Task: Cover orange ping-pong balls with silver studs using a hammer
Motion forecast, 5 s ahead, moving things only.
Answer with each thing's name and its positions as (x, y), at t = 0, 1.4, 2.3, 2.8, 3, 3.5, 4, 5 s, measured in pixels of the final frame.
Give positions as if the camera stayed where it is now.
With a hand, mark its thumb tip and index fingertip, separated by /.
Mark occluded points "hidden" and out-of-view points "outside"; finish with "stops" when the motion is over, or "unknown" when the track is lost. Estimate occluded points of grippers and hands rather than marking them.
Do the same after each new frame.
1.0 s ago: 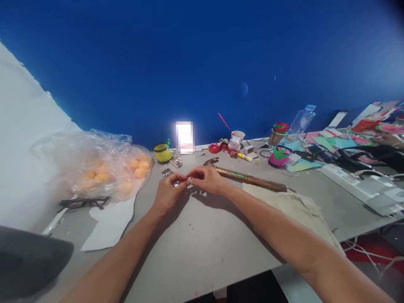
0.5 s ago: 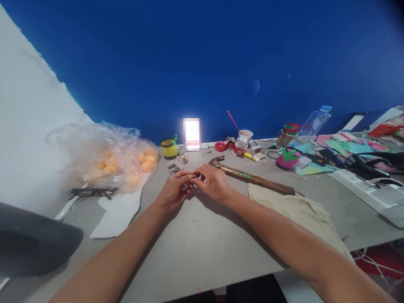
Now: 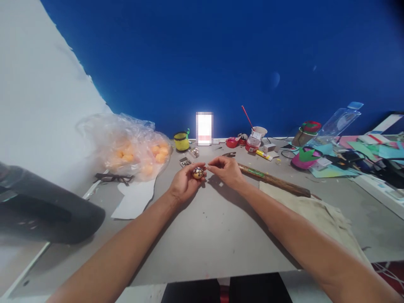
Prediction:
orange ping-pong ball with silver studs: (198, 173) (203, 172) (203, 173) (204, 174) (204, 174) (206, 180) (208, 183) (206, 173)
left hand: (200, 167)/(202, 165) (212, 177)/(208, 166) (212, 178)/(209, 167) (213, 177)/(210, 169) (216, 178)/(212, 171) (215, 189)/(217, 183) (216, 193)/(218, 185) (212, 177)/(213, 163)
right hand: (207, 167)/(208, 167) (207, 172)/(208, 170) (207, 174)/(208, 170) (207, 176)/(209, 171) (207, 177)/(209, 173) (212, 183)/(210, 181) (212, 184)/(212, 180) (207, 179)/(202, 171)

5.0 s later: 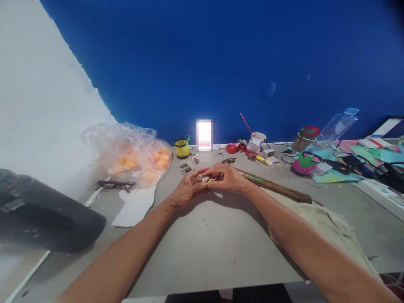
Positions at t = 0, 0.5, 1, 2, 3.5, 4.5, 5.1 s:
orange ping-pong ball with silver studs: (206, 179) (206, 180) (203, 182) (204, 177) (200, 174) (198, 177) (200, 180)
claw hammer with wooden handle: (263, 182) (263, 182) (263, 182) (263, 182) (260, 182) (244, 170) (242, 169)
left hand: (212, 183)/(213, 169) (210, 181)/(211, 167) (210, 182)/(212, 178) (209, 177)/(213, 171) (207, 177)/(203, 165) (206, 182)/(205, 174) (207, 185)/(204, 176)
right hand: (207, 185)/(202, 178) (205, 186)/(199, 176) (206, 188)/(199, 179) (204, 179)/(200, 173) (226, 171)/(230, 169) (214, 166)/(215, 163) (215, 165)/(214, 163)

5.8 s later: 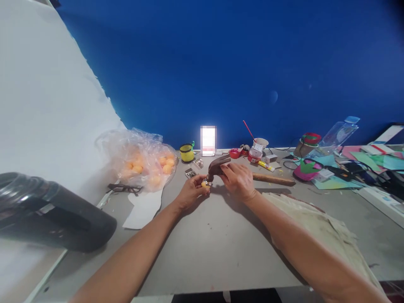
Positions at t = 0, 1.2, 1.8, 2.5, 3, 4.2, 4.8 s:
claw hammer with wooden handle: (249, 176) (250, 173) (254, 177) (265, 185) stops
left hand: (212, 189)/(211, 177) (210, 185)/(211, 176) (208, 183)/(210, 175) (208, 181)/(209, 173) (215, 188)/(213, 174) (210, 191)/(209, 174) (209, 190)/(210, 173)
right hand: (220, 168)/(223, 166) (223, 166)/(226, 161) (224, 168)/(225, 160) (233, 170)/(234, 167) (210, 187)/(206, 180) (221, 183)/(211, 175) (222, 182)/(212, 173)

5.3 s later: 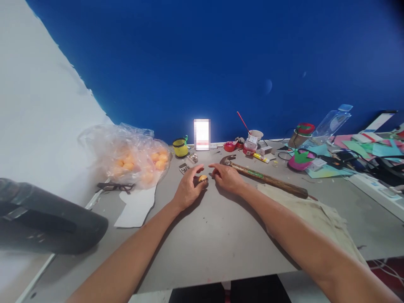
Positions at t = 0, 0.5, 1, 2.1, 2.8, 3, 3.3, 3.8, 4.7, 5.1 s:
claw hammer with wooden handle: (261, 177) (261, 177) (261, 177) (261, 177) (261, 177) (261, 177) (259, 174) (250, 164) (250, 168) (247, 161)
left hand: (204, 181)/(204, 166) (207, 187)/(208, 174) (203, 173)/(205, 181) (205, 176)/(208, 176) (207, 177)/(210, 177) (206, 175)/(204, 172) (206, 177)/(202, 169) (209, 177)/(202, 168) (207, 182)/(202, 170) (208, 181)/(202, 172)
right hand: (217, 176)/(208, 167) (215, 178)/(206, 171) (204, 187)/(196, 176) (203, 187)/(195, 173) (201, 187)/(195, 174) (210, 177)/(204, 166) (228, 168)/(232, 163) (221, 166)/(222, 158) (229, 168)/(227, 163) (231, 161)/(229, 156)

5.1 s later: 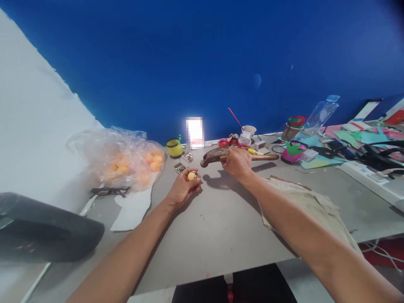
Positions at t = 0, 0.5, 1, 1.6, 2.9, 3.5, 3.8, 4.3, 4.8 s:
claw hammer with wooden handle: (240, 157) (232, 159) (233, 163) (233, 159) (234, 158) (230, 165) (245, 165) (253, 172) (252, 174)
left hand: (203, 178)/(197, 171) (204, 182)/(201, 172) (204, 184)/(200, 173) (202, 183)/(200, 172) (202, 180)/(198, 169) (205, 183)/(197, 177) (205, 178)/(196, 180) (204, 180)/(196, 178) (206, 181)/(199, 165)
right hand: (225, 158)/(224, 153) (217, 161)/(217, 158) (221, 164)/(218, 155) (222, 159)/(220, 151) (224, 157)/(225, 153) (216, 165)/(212, 159) (224, 163)/(222, 157) (225, 164)/(229, 160) (196, 179)/(194, 173)

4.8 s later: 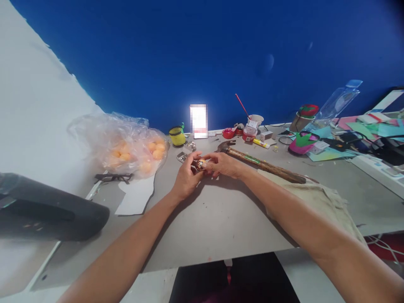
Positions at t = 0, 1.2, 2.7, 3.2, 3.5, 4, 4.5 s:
orange ping-pong ball with silver studs: (199, 165) (199, 172) (202, 180) (202, 181) (199, 179) (190, 176) (173, 161)
left hand: (209, 170)/(202, 154) (200, 168)/(204, 169) (212, 178)/(208, 178) (208, 180)/(208, 177) (206, 178)/(207, 176) (198, 169)/(195, 174) (175, 146)/(175, 149)
right hand: (199, 168)/(197, 162) (213, 159)/(213, 160) (185, 157)/(184, 156) (185, 158)/(183, 157) (183, 151)/(182, 154) (177, 146)/(178, 148) (179, 144)/(182, 145)

